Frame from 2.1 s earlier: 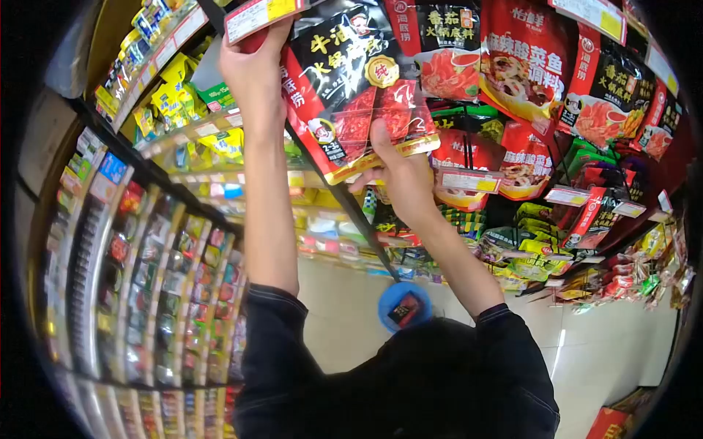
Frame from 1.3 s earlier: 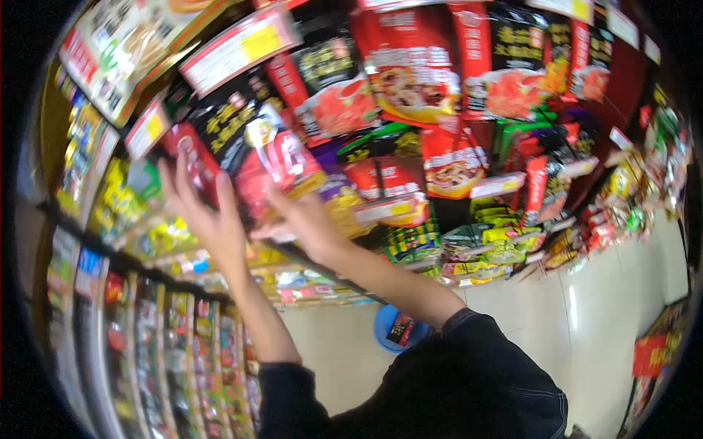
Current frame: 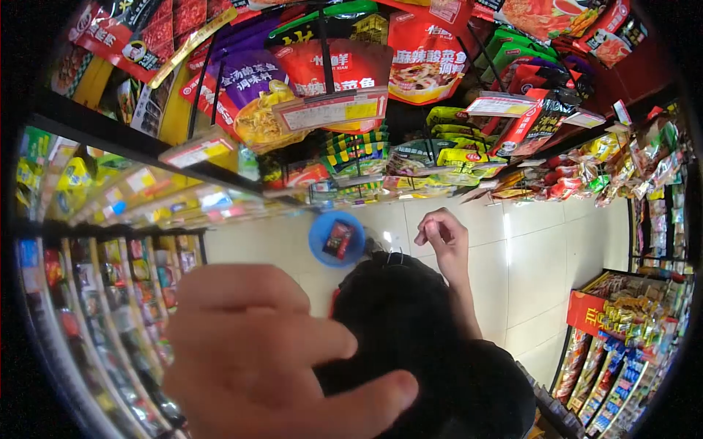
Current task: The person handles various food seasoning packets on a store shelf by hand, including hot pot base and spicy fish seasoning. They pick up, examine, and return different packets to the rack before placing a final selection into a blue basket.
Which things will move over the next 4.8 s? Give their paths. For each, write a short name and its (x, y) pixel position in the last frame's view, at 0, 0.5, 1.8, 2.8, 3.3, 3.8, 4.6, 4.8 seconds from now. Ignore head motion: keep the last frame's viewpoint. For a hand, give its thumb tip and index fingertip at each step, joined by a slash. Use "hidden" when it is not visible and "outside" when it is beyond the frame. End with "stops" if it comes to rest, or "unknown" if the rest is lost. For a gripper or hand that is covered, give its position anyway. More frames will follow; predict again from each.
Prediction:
red spicy pickled fish seasoning packet: (434, 8) (434, 8) outside (455, 176) (468, 125) (455, 103) (433, 63) (433, 63)
left hand: (351, 379)/(353, 394) (390, 296)/(405, 301) (400, 258)/(408, 253) (446, 131)/(437, 122) (481, 88)/(475, 78) (462, 60)/(451, 54) (449, 228)/(467, 205) (432, 244)/(442, 224)
right hand: (427, 223)/(422, 226) (589, 155)/(580, 133) unknown

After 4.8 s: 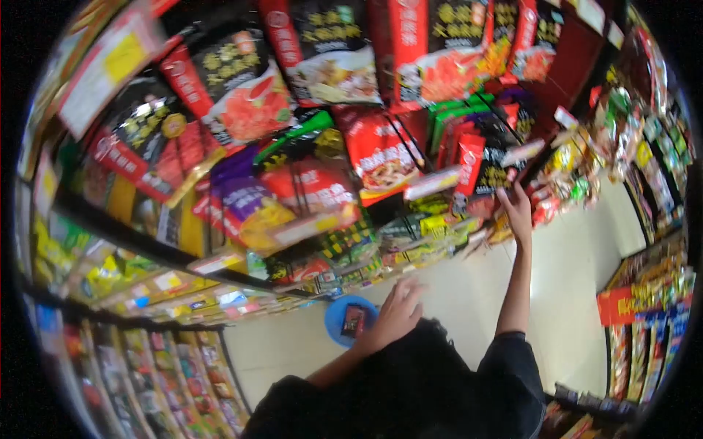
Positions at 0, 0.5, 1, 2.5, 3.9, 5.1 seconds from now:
black and red clear oil hot pot packet: (483, 176) (509, 200) (495, 231) (384, 333) (357, 334) (408, 315)
black and red tomato hot pot packet: (439, 53) (439, 53) (439, 53) (470, 50) (240, 135) (229, 89)
left hand: (421, 306)/(426, 287) (417, 316)/(424, 305) (411, 317)/(417, 311) (367, 331)/(368, 322) (340, 333)/(338, 326) (380, 311)/(383, 299)
right hand: (499, 191)/(502, 180) (532, 207)/(533, 191) (517, 231)/(518, 219) (523, 9)/(514, 11) (227, 32)/(209, 23) (436, 335)/(420, 269)

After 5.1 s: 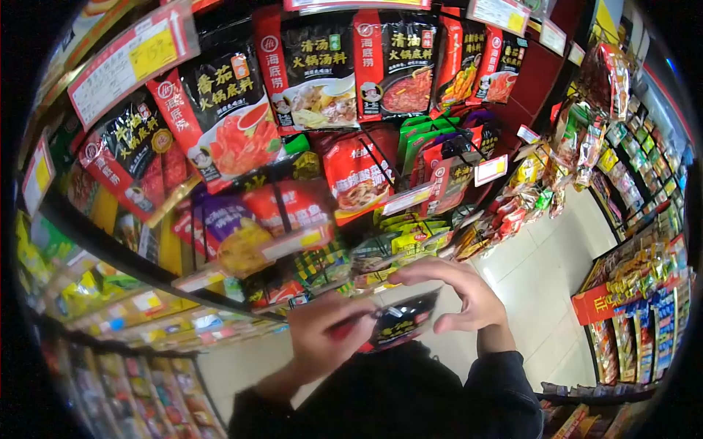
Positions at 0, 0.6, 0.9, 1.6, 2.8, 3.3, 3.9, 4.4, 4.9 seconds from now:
black and red clear oil hot pot packet: (393, 320) (454, 107) (454, 104) (414, 72) (409, 72) stops
black and red beef tallow hot pot packet: (448, 184) (448, 184) (448, 184) (448, 184) (438, 188) (472, 232) (320, 289) (127, 218) (125, 224)
left hand: (369, 316)/(371, 304) (469, 19)/(462, 20) (472, 13)/(467, 14) (394, 25)/outside (408, 391)/(409, 384) (446, 341)/(443, 337) (258, 302)/(243, 289) (53, 194)/(56, 184) (44, 194)/(38, 196)
right hand: (425, 330)/(404, 274) (500, 46)/(485, 49) (495, 47)/(485, 36) (436, 36)/(456, 50) (464, 191)/(469, 176) (491, 227)/(485, 215) (367, 298)/(345, 215) (118, 219)/(80, 180) (121, 209)/(96, 168)

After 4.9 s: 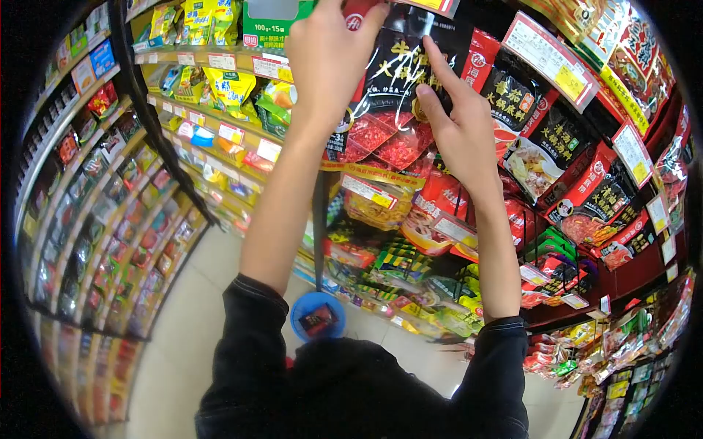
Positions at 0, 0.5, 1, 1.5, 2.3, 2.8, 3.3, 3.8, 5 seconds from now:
black and red beef tallow hot pot packet: (387, 97) (406, 72) (415, 97) stops
black and red tomato hot pot packet: (546, 285) (546, 285) (546, 285) (546, 285) (539, 306) (533, 330) (523, 344) (499, 180) (491, 127)
left hand: outside (387, 134)/(397, 101) (369, 336)/(371, 332) (376, 373)/(370, 372) (405, 387)/(403, 384) (464, 343)/(464, 344) (524, 334)/(524, 323) (512, 87)/(511, 82) (497, 124)/(505, 96)
right hand: (425, 92)/(429, 46) (436, 74)/(438, 39) (444, 343)/(433, 334) (467, 353)/(463, 348) (538, 307)/(542, 299) (539, 342)/(538, 327) (522, 355)/(525, 336) (557, 215)/(582, 171) (486, 322)/(485, 313)

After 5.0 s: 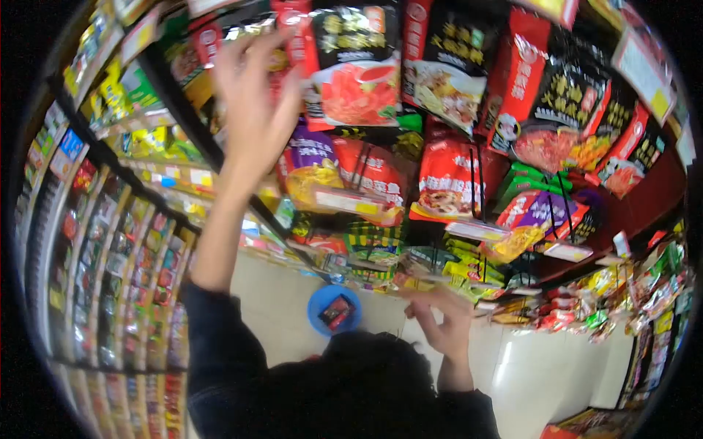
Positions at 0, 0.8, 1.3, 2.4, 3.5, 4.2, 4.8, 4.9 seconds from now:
purple golden soup fish seasoning packet: (529, 223) (529, 223) (529, 223) (529, 223) (519, 241) (520, 264) (524, 272) (524, 273)
left hand: (296, 69)/(283, 37) (335, 382)/(336, 382) (342, 394)/(343, 394) (586, 411)/(577, 407) (563, 408)/(568, 403) (497, 344)/(504, 331) (427, 323)/(426, 317) (424, 323)/(425, 318)
right hand: (417, 303)/(408, 293) (488, 322)/(484, 319) (530, 297)/(532, 288) (516, 264)/(519, 261) (515, 266)/(518, 259) (516, 293)/(527, 280) (519, 301)/(525, 291) (520, 303)/(525, 292)

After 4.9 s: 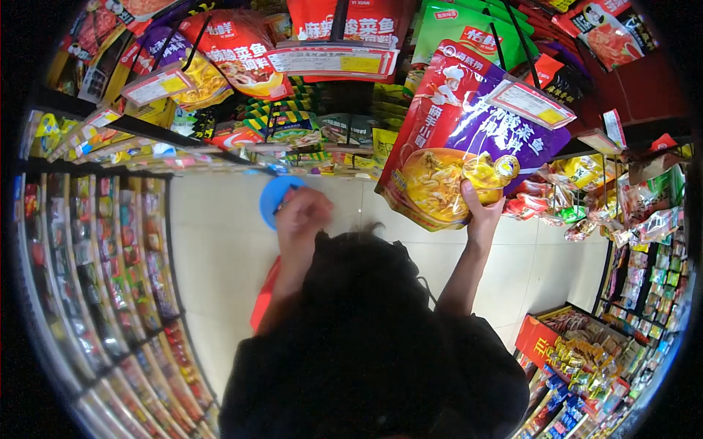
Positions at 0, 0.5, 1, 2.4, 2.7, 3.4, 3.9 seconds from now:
purple golden soup fish seasoning packet: (467, 139) (435, 167) (417, 165) (406, 162) (409, 159) (401, 163) (400, 164)
left hand: (327, 214)/(324, 206) (319, 204)/(324, 201) (371, 234)/(365, 206) (372, 226)/(367, 208) (372, 226)/(364, 206) (373, 209)/(367, 192) (374, 210)/(368, 192)
right hand: (465, 182)/(475, 167) (440, 206)/(451, 179) (425, 202)/(425, 184) (410, 199)/(413, 183) (409, 211)/(415, 182) (398, 215)/(404, 188) (399, 215)/(403, 189)

